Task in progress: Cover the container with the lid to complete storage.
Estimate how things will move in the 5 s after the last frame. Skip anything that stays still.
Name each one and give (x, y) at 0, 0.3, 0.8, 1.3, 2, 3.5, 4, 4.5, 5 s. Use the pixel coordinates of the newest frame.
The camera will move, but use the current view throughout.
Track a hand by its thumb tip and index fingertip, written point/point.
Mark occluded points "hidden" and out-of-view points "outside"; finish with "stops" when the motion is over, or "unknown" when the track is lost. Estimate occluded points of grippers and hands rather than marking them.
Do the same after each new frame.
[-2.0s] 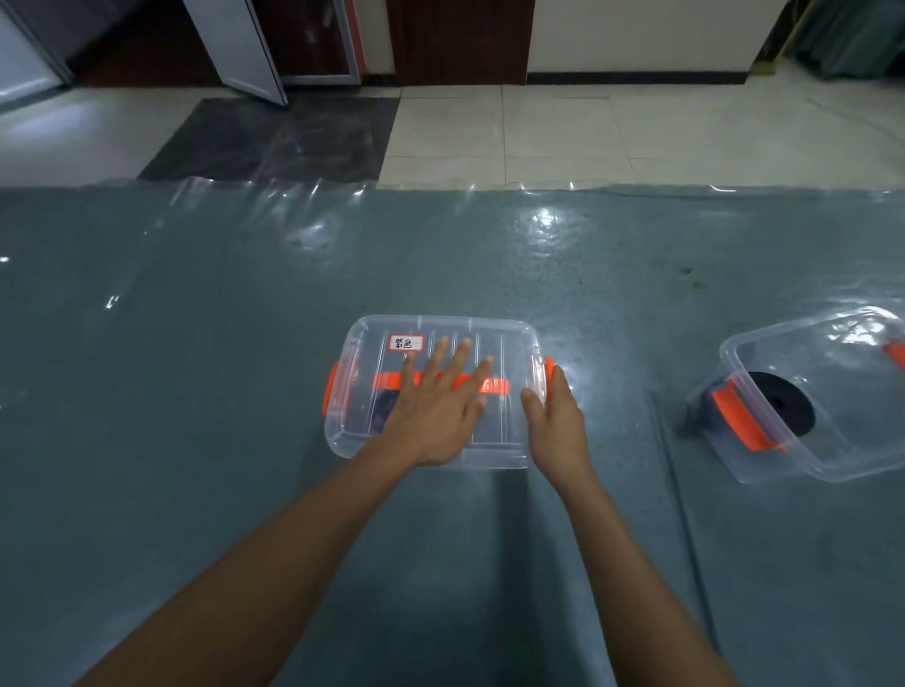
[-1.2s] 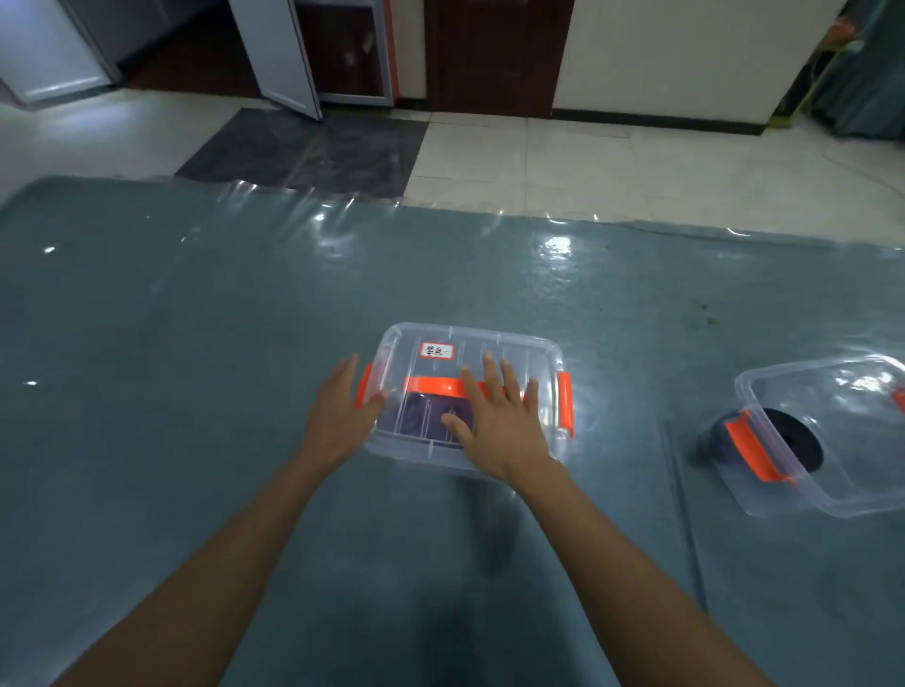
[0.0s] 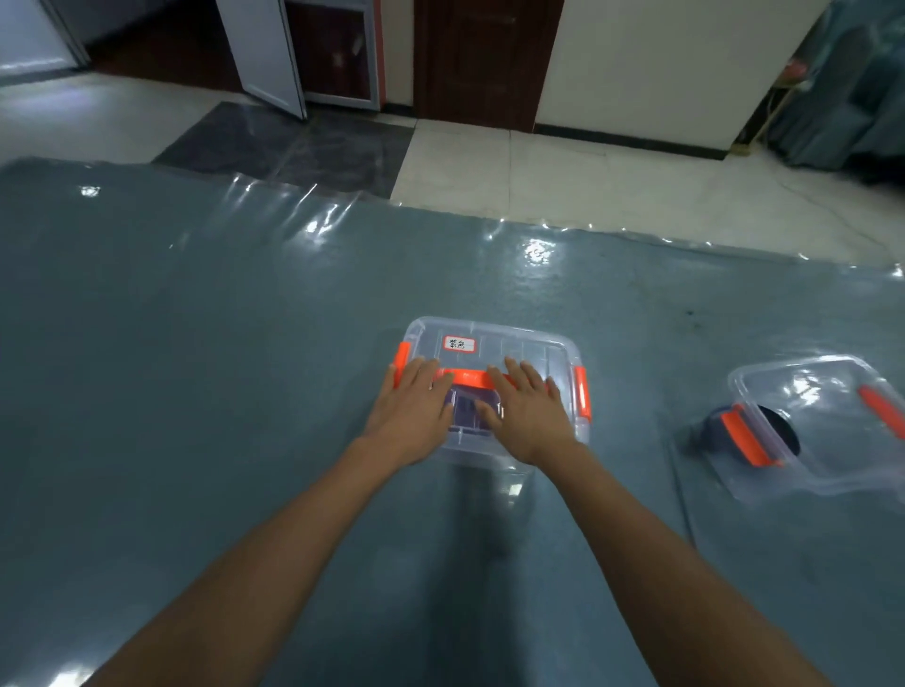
clear plastic lid with orange handle: hidden outside outside outside outside (865, 412) (821, 415) (806, 412) (818, 413)
left hand: (452, 402)/(450, 368) (583, 461)/(576, 420) outside outside outside (832, 462)/(807, 446) (789, 450)/(758, 436) (763, 427)/(744, 415) (753, 411)/(726, 385)
right hand: (481, 402)/(490, 369) (617, 466)/(613, 427) outside outside outside outside outside (891, 419)/(872, 409) outside

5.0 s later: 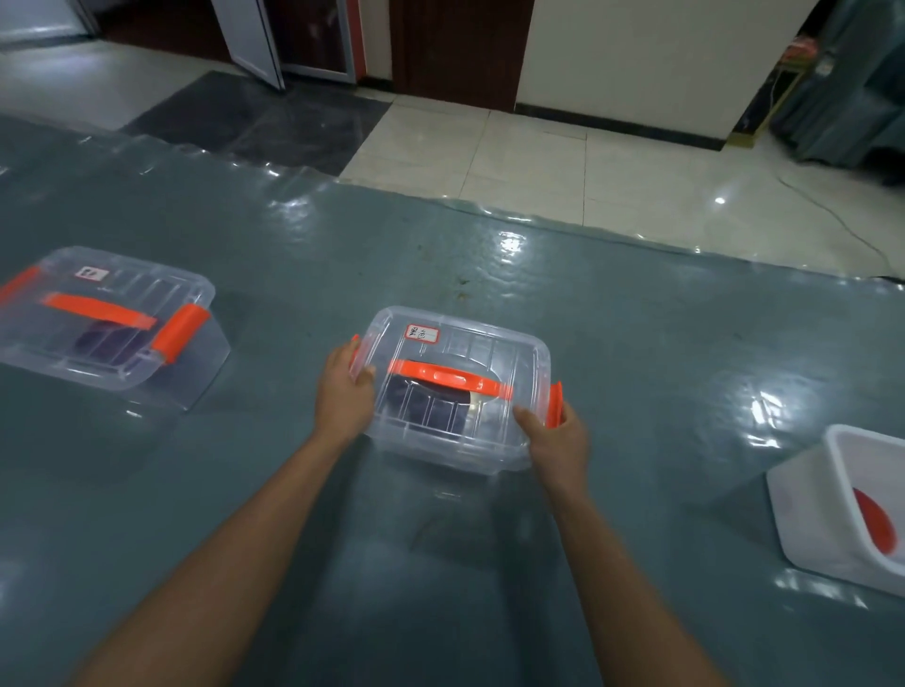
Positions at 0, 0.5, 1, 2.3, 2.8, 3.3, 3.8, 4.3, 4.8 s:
left hand: (364, 368)/(353, 340) (363, 368)/(357, 338) (374, 364)/(366, 361) (409, 399)/(417, 368) (561, 544)/(561, 491) outside outside outside outside
right hand: (516, 408)/(534, 393) (528, 409)/(543, 383) (470, 388)/(488, 354) (458, 464)/(472, 419) (614, 572)/(611, 529) outside outside outside outside

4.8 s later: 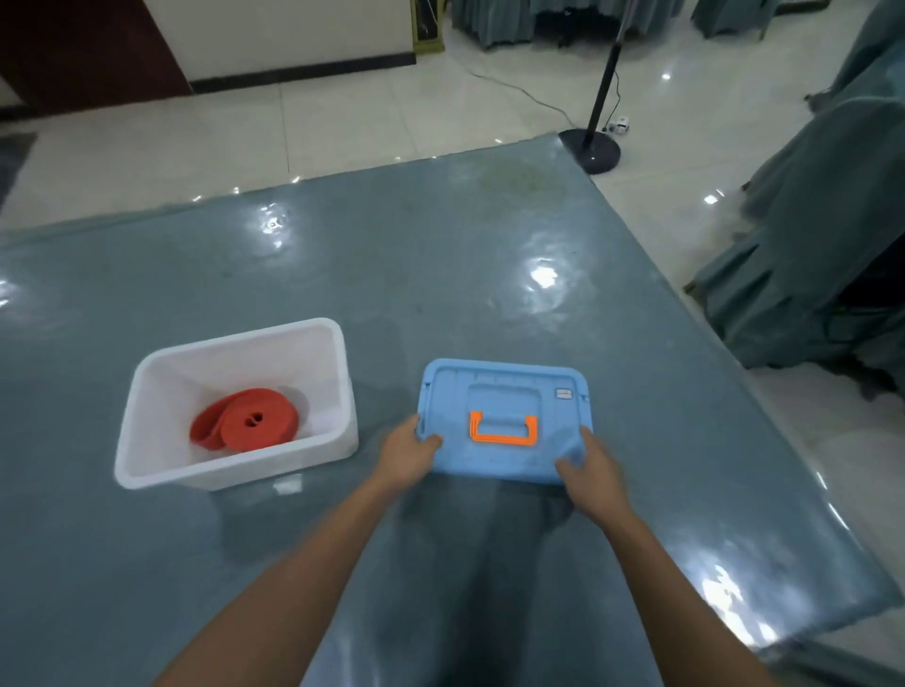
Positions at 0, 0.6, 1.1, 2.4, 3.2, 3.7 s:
blue plastic lid with orange handle: (505, 419) (408, 348) (245, 395) (247, 394) (237, 385) (237, 385)
left hand: (437, 441)/(434, 428) (318, 379)/(300, 341) (146, 453)/(128, 434) (153, 421)/(127, 393) (204, 421)/(206, 384) (210, 424)/(202, 384)
right hand: (561, 466)/(582, 437) (481, 406)/(481, 397) (323, 428)/(339, 414) (301, 394)/(319, 365) (275, 409)/(284, 371) (267, 409)/(281, 370)

